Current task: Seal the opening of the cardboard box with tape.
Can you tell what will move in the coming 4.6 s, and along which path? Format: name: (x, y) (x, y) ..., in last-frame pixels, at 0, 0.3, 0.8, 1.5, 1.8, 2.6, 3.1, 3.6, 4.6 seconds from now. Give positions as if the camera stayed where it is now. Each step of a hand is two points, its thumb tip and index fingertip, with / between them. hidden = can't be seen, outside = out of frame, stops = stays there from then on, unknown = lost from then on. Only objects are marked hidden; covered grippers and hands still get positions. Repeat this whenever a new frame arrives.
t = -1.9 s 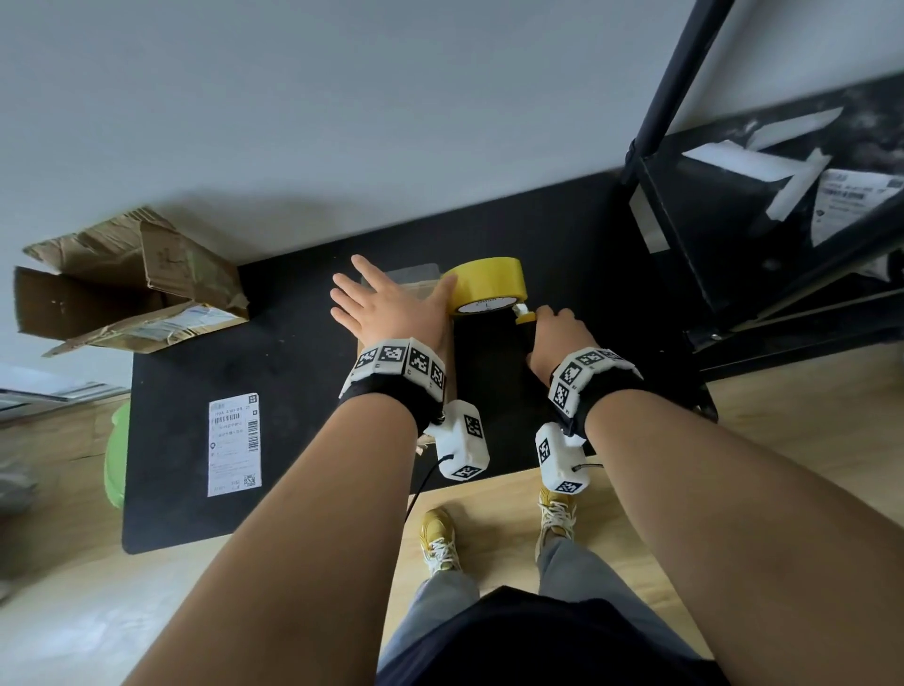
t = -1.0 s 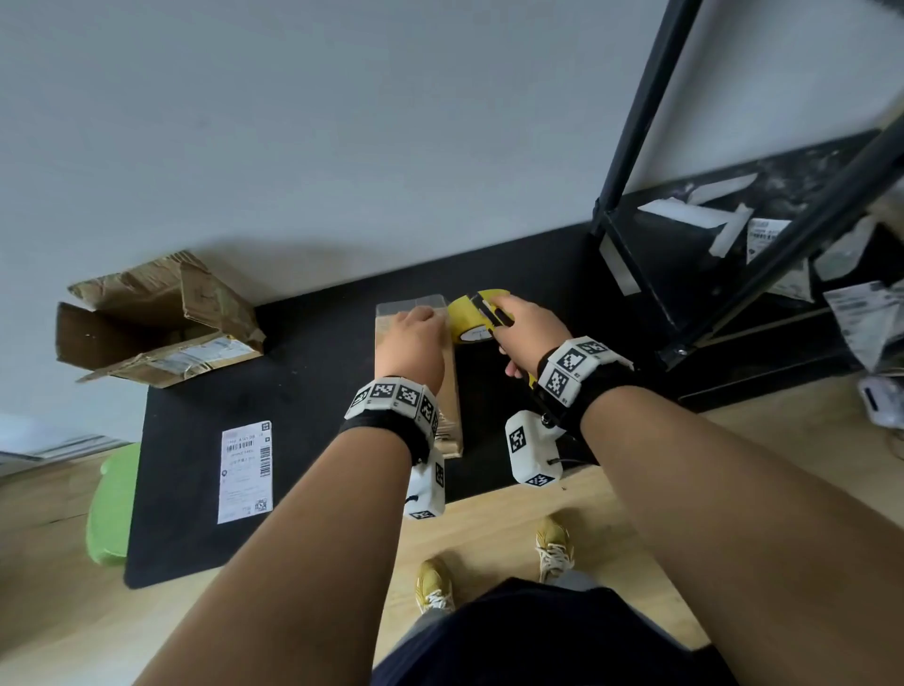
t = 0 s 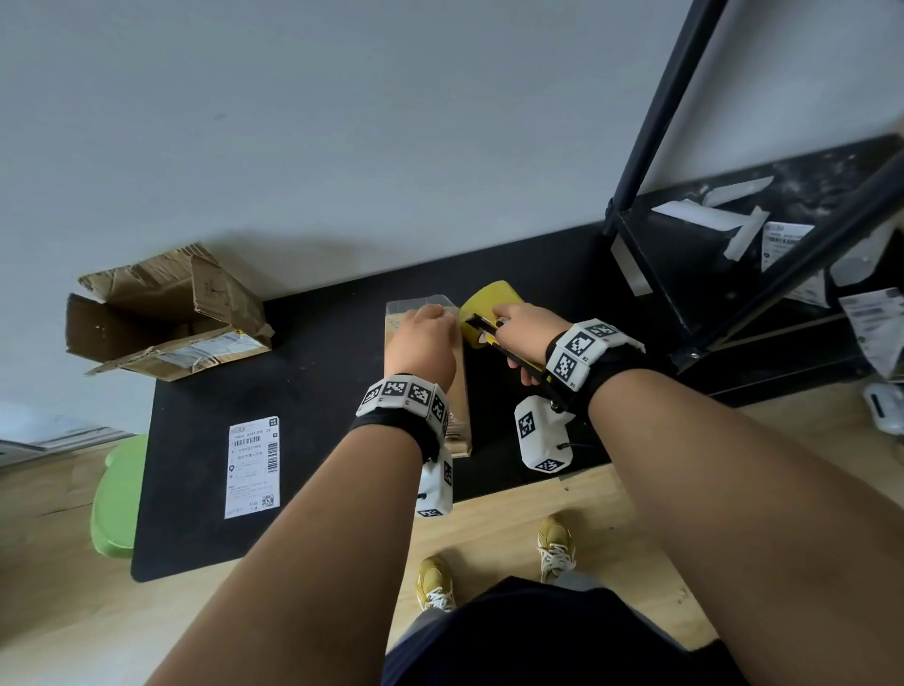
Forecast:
yellow tape roll: (490, 310) (490, 310) (490, 310) (480, 319) (487, 297) (536, 307) (554, 327) (562, 325) (562, 325)
yellow and black utility knife: (503, 345) (544, 301) (542, 355) hidden hidden (538, 374) stops
left hand: (436, 335)/(456, 315) (443, 330)/(458, 316) (446, 317)/(457, 314) (439, 324)/(454, 313) (441, 324)/(458, 315) (452, 320)/(459, 322) (454, 319)/(461, 318) (413, 320)/(425, 292) (412, 346)/(398, 347)
right hand: (505, 334)/(494, 308) (540, 306)/(531, 310) (530, 378)/(550, 355) (492, 307)/(476, 291) (490, 300)/(487, 298) (546, 320)/(546, 304) (540, 338)/(546, 335) (496, 305)/(499, 322) (462, 312)/(464, 310)

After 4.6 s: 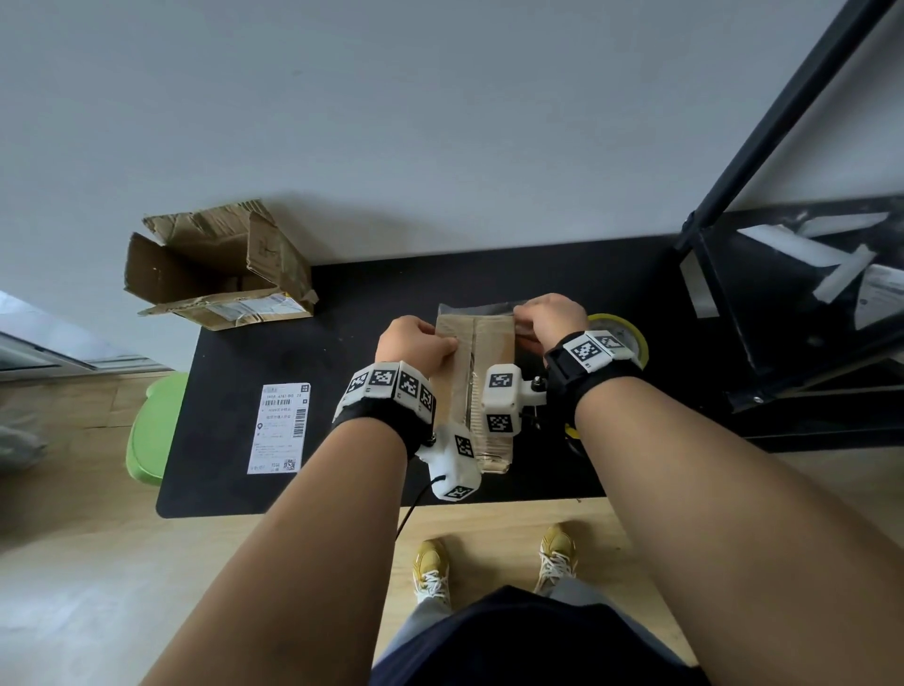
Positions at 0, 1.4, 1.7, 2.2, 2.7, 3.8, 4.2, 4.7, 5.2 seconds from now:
small closed cardboard box: (472, 385) (474, 386) (476, 387) (475, 391) (476, 391) (476, 392) (475, 391) (480, 388) (442, 347)
left hand: (455, 338)/(440, 337) (452, 336)/(447, 340) (460, 336)/(450, 331) (451, 350)/(454, 322) (454, 346)/(432, 307) (457, 347)/(455, 328) (450, 332)/(460, 326) (439, 330)/(449, 336) (376, 337)/(378, 363)
right hand: (513, 312)/(515, 311) (513, 328)/(509, 329) (515, 334)/(512, 318) (511, 336)/(494, 326) (515, 333)/(506, 302) (504, 333)/(484, 323) (498, 325)/(491, 321) (492, 315)/(508, 342) (490, 328)/(509, 342)

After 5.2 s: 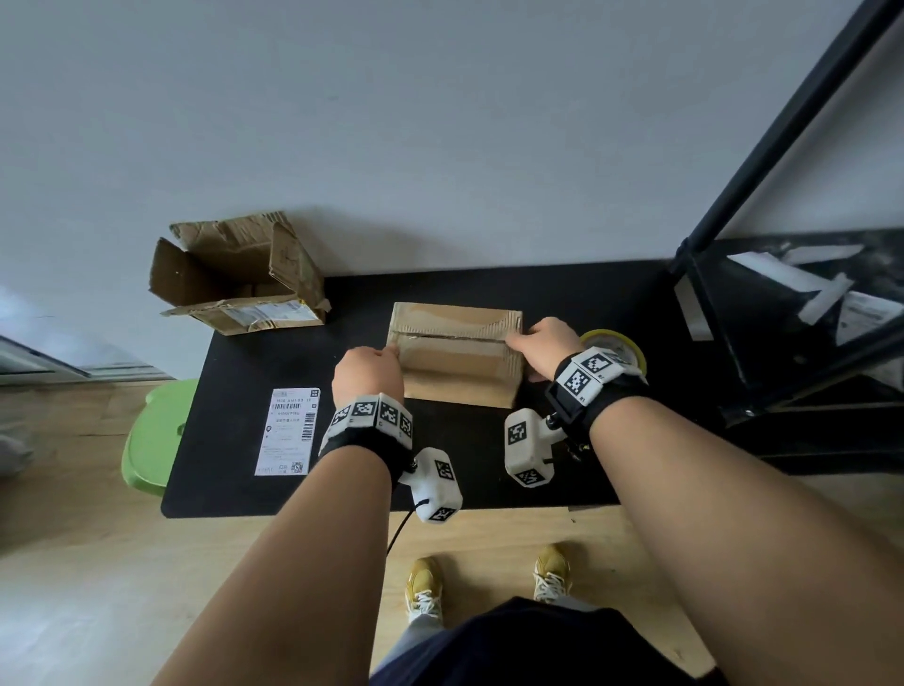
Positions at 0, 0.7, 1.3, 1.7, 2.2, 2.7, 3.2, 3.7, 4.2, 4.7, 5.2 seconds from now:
small closed cardboard box: (455, 352) (461, 336) (472, 333) (474, 330) (460, 327) stops
yellow tape roll: (613, 355) (613, 355) (606, 363) (602, 346) (569, 316) (573, 305) (572, 307) (580, 305) (569, 301) (570, 304) (579, 302)
left hand: (389, 343)/(390, 368) (429, 345)/(417, 303) (490, 346)/(496, 299) (507, 323)/(499, 318) (559, 291)/(557, 310) (575, 323)/(573, 318) (575, 334)/(570, 328) (582, 336)/(574, 328) (563, 281)/(560, 301) (576, 292)/(569, 314) (572, 284)/(567, 311)
right hand: (499, 337)/(515, 352) (540, 329)/(549, 309) (608, 397)/(604, 382) (619, 357)/(615, 356) (594, 316)/(582, 320) (592, 284)/(585, 294) (601, 313)/(595, 313) (610, 311)/(606, 312) (588, 291)/(581, 296) (593, 304)/(597, 304) (609, 293)/(595, 302)

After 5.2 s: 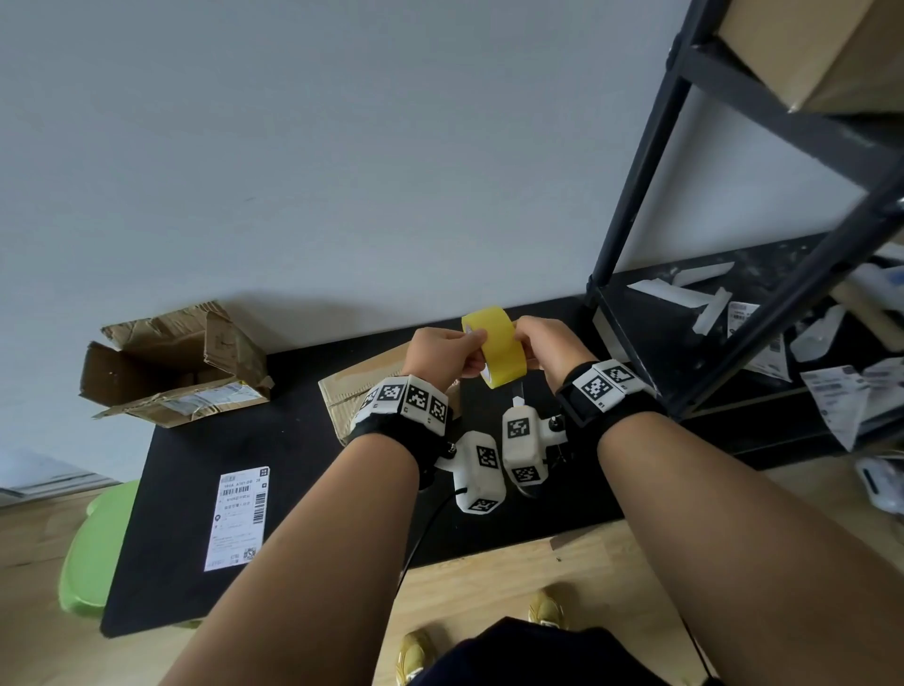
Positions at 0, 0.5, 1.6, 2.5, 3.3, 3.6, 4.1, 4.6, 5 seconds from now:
yellow tape roll: (494, 347) (494, 343) (497, 346) (488, 340) (485, 333) (486, 331) (485, 327) (486, 331) (479, 335)
left hand: (483, 332)/(484, 356) (486, 330)/(486, 353) (473, 326)/(475, 326) (446, 312)/(451, 319) (488, 319)/(456, 302) (491, 317)/(458, 300) (488, 314)/(456, 295) (489, 318)/(456, 301) (473, 317)/(443, 306)
right hand: (513, 336)/(506, 345) (523, 350)/(502, 343) (495, 350)/(491, 336) (496, 351)/(483, 338) (505, 342)/(492, 336) (512, 353)/(490, 335) (507, 346)/(493, 333) (500, 344)/(495, 336) (505, 359)/(487, 339)

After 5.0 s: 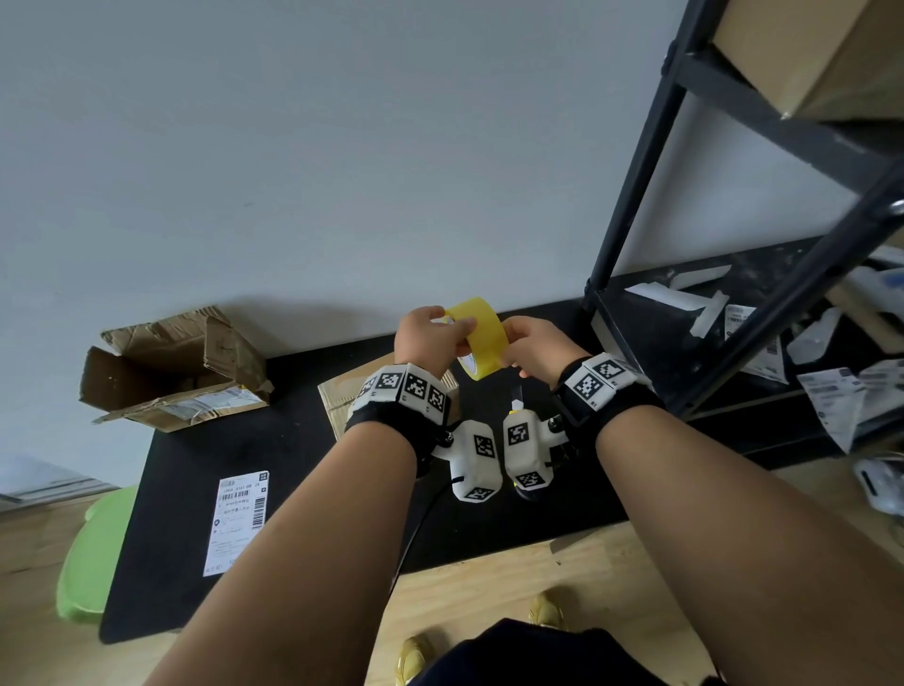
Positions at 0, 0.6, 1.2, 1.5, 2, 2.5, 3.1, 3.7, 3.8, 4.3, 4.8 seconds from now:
yellow tape roll: (479, 338) (494, 347) (498, 353) (500, 357) (512, 384) (529, 375) (559, 365) (527, 358) (521, 362) (497, 392) (489, 428)
left hand: (473, 320)/(442, 309) (471, 330)/(472, 320) (462, 338)/(468, 335) (470, 350)/(470, 347) (476, 355)/(481, 357) (479, 342)/(493, 356) (493, 322)/(497, 336) (475, 316)/(474, 319) (467, 315)/(470, 317) (429, 316)/(429, 318) (414, 321)/(413, 321)
right hand: (505, 362)/(486, 343) (493, 358)/(486, 344) (496, 360)/(491, 344) (510, 365)/(498, 347) (507, 366)/(515, 379) (528, 355)/(518, 349) (544, 344)/(570, 354) (526, 341)/(526, 351) (510, 340)/(518, 358) (477, 337)/(505, 366) (458, 377)/(491, 398)

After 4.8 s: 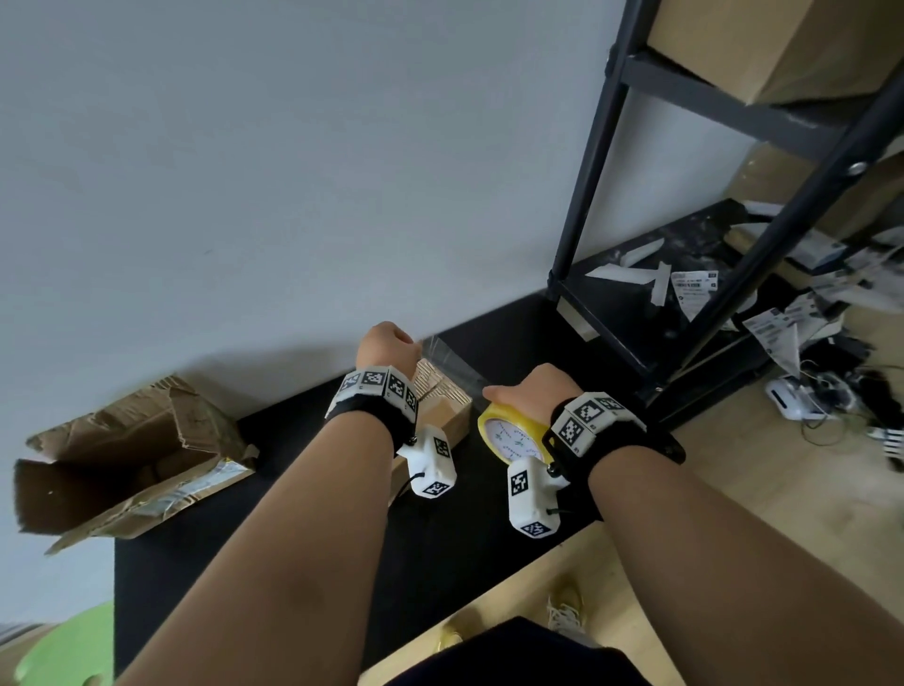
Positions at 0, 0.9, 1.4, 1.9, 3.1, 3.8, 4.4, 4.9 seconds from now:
small closed cardboard box: (429, 413) (420, 404) (419, 404) (417, 407) (436, 412) (450, 406) (452, 410) (445, 422)
yellow tape roll: (516, 434) (491, 432) (491, 434) (487, 413) (455, 383) (480, 377) stops
yellow and black utility knife: (551, 441) (551, 441) (551, 441) (551, 441) (551, 441) (542, 427) (538, 433) (532, 424)
left hand: (414, 344)/(412, 345) (411, 358)/(406, 365) (396, 362)/(403, 359) (412, 359)/(412, 376) (387, 377)/(389, 391) (450, 375)/(369, 359) (448, 370)/(370, 361) (436, 386)/(421, 363)
right hand: (479, 391)/(517, 404) (471, 403)/(497, 416) (474, 404)/(501, 416) (479, 389)/(489, 405) (447, 370)/(463, 372) (532, 403)/(536, 387) (535, 433)/(542, 415) (527, 452)/(538, 422)

